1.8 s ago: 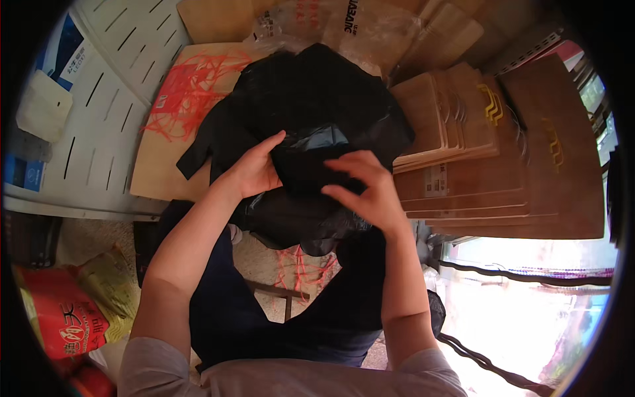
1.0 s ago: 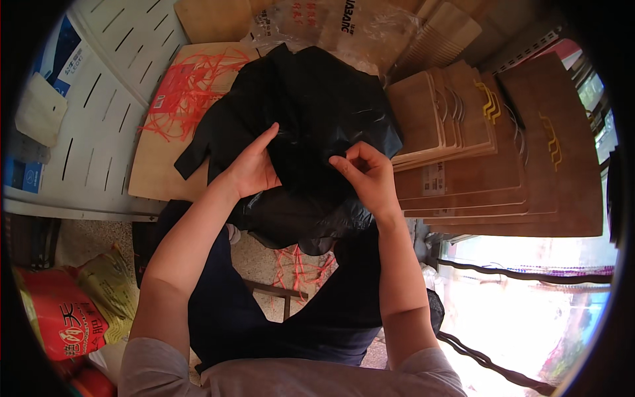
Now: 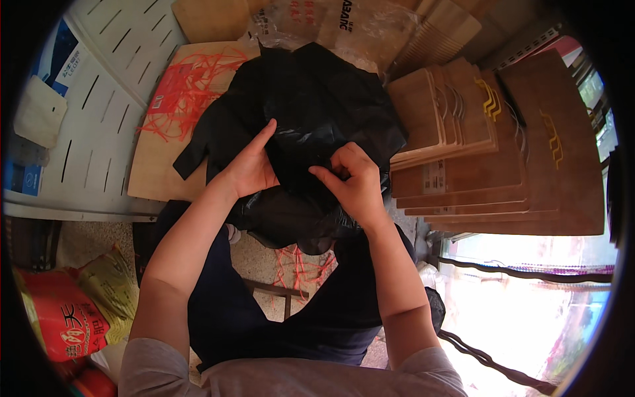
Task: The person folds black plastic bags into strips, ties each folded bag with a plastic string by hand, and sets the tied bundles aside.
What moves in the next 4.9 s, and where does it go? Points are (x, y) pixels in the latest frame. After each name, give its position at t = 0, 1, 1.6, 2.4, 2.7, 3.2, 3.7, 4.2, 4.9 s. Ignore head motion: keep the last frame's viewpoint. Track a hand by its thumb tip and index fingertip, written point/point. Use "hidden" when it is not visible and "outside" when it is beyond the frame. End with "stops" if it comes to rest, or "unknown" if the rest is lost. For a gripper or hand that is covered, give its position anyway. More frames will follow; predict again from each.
left hand: (276, 119)/(305, 136) (275, 120)/(305, 136) (284, 143)/(300, 147) (287, 146)/(299, 148) (286, 145)/(301, 148) (279, 123)/(305, 136) (282, 136)/(301, 143) (275, 124)/(304, 140) (279, 127)/(303, 140)
right hand: (320, 169)/(334, 171) (330, 158)/(337, 153) (359, 133)/(363, 158) (385, 136)/(397, 122) (312, 188)/(310, 176) (342, 154)/(347, 166) (316, 183)/(315, 164) (412, 132)/(410, 133) (320, 173)/(337, 171)

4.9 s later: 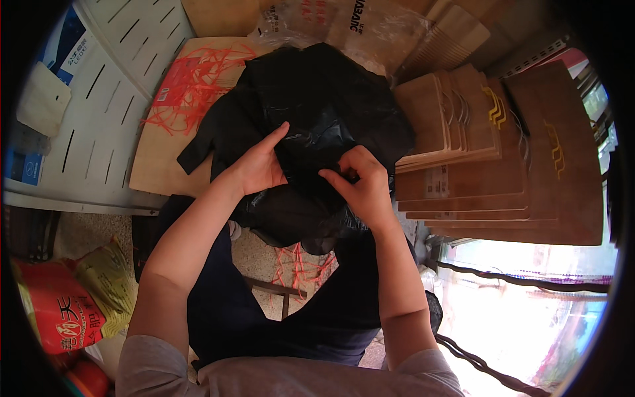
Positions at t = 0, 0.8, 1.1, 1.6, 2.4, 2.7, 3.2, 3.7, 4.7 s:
bunch of black plastic bags: (316, 119) (326, 131) (312, 137) (298, 134) (291, 138) (293, 145) (307, 155) (308, 163) (313, 163)
left hand: (288, 125)/(311, 140) (277, 138)/(284, 126) (215, 126)/(219, 109) (206, 113)/(205, 108) (186, 131)/(192, 128) (185, 121)/(193, 118) (196, 161)/(199, 159) (200, 177)/(200, 158) (225, 216)/(251, 193)
right hand: (327, 173)/(344, 172) (401, 125)/(417, 125) (407, 138)/(416, 136) (386, 167)/(376, 175) (359, 157)/(362, 154) (324, 190)/(334, 205) (365, 197)/(360, 195) (347, 233)/(345, 224) (353, 229)/(344, 218)

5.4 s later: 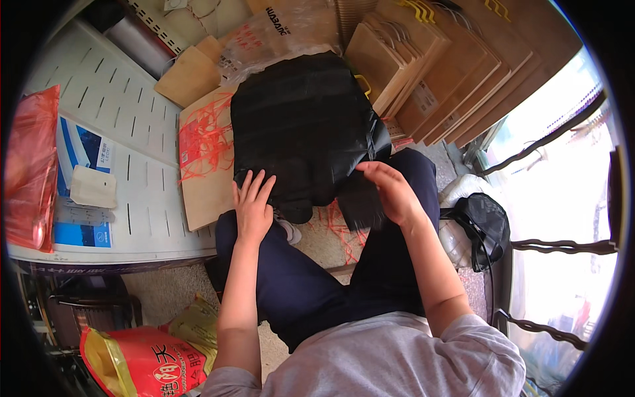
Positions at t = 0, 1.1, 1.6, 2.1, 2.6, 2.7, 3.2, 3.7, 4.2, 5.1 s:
bunch of black plastic bags: (301, 134) (295, 121) (298, 116) (293, 111) (292, 112) (287, 112) (289, 114) (290, 117) (295, 112) (280, 105)
left hand: (262, 204)/(273, 177) (256, 156)/(255, 154) (280, 164)/(273, 141) (285, 163)/(290, 134) (296, 167)/(302, 140) (296, 163)/(300, 138) (294, 157)/(281, 117) (252, 158)/(248, 146) (251, 137)/(239, 129) (256, 125)/(244, 118)
right hand: (368, 172)/(360, 157) (347, 134)/(346, 127) (354, 133)/(355, 125) (365, 95)/(357, 113) (317, 61)/(314, 64) (315, 65)/(312, 64) (343, 138)/(331, 114) (350, 119)/(349, 111) (343, 98)/(350, 81) (308, 123)/(309, 108)

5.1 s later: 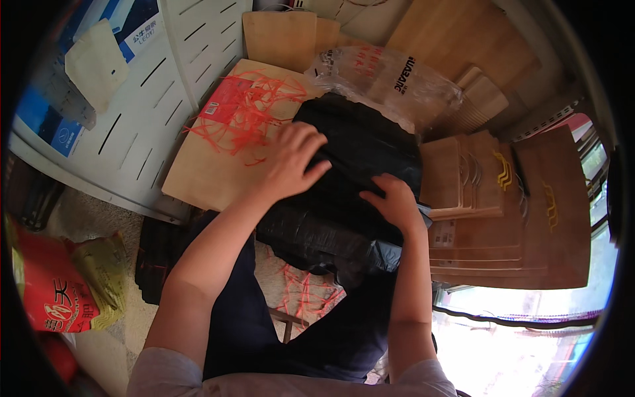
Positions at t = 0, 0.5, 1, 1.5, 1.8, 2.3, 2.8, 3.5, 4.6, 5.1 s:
bunch of black plastic bags: (355, 159) (419, 169) (467, 197) (345, 190) (345, 189) (338, 189) stops
red plastic string: hidden (232, 130) (391, 141) (382, 174) (375, 166) (372, 185) (361, 160) (349, 173) (337, 188) (337, 182)
left hand: (319, 157)/(315, 140) (233, 133)/(229, 133) (382, 147)/(377, 148) (328, 174)/(327, 176) (334, 166)/(318, 166) (322, 171)/(307, 176) (327, 168)/(317, 174) (338, 166)/(327, 173) (336, 181)/(339, 181) (320, 170)/(320, 169)
right hand: (363, 196)/(372, 182) (427, 173)/(418, 170) (472, 203)/(459, 191) (360, 174)/(349, 175) (364, 172)/(352, 169) (384, 176)/(384, 167) (348, 183)/(345, 171) (354, 170)/(339, 170) (348, 194)/(350, 189) (357, 193)/(359, 191)

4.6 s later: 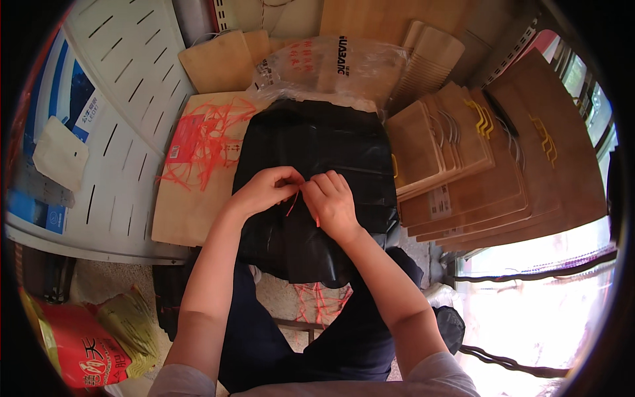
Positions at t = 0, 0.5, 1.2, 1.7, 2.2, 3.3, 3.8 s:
bunch of black plastic bags: (303, 194) (302, 195) (296, 195) (300, 198) (297, 202) (294, 207) (293, 208)
red plastic string: (299, 194) (296, 187) (300, 196) (302, 194) (298, 202) (295, 204) (292, 206)
left hand: (297, 187)/(301, 185) (276, 181)/(275, 180) (301, 191)/(305, 194) (289, 200)/(291, 196) (289, 207)/(290, 202) (289, 205)/(287, 201) (283, 210)/(283, 204)
right hand: (310, 196)/(309, 191) (321, 192)/(322, 190) (301, 199)/(295, 202) (301, 198)/(297, 200) (297, 203)/(295, 207) stops

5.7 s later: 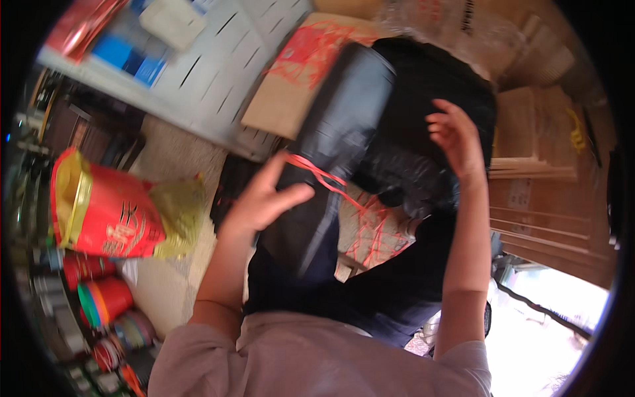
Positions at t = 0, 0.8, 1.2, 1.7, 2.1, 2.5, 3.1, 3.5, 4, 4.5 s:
bunch of black plastic bags: (322, 164) (232, 208) hidden hidden hidden (261, 236) (261, 236) (261, 236) hidden hidden
red plastic string: (317, 173) (231, 211) hidden hidden hidden hidden hidden hidden hidden hidden
bunch of black plastic bags: (422, 124) (422, 124) (422, 124) (406, 118) (400, 115) (403, 118) (401, 130) (387, 122) (360, 138) (400, 81)
left hand: (306, 186)/(301, 155) (243, 237)/(233, 225) (256, 156)/(256, 145) (336, 116)/(328, 97) (329, 113)/(320, 96) (437, 244)/(444, 229) (412, 177)/(410, 157) (333, 143)/(337, 137) (324, 160)/(319, 148) (342, 63)/(339, 52)
right hand: (453, 109)/(437, 102) (485, 118)/(471, 111) (509, 137)/(504, 131) (468, 130)/(473, 129) (453, 126)/(450, 130) (453, 126)/(443, 124) (424, 147)/(420, 144) (410, 175)/(391, 182) (429, 107)/(436, 105) (461, 128)/(461, 121)

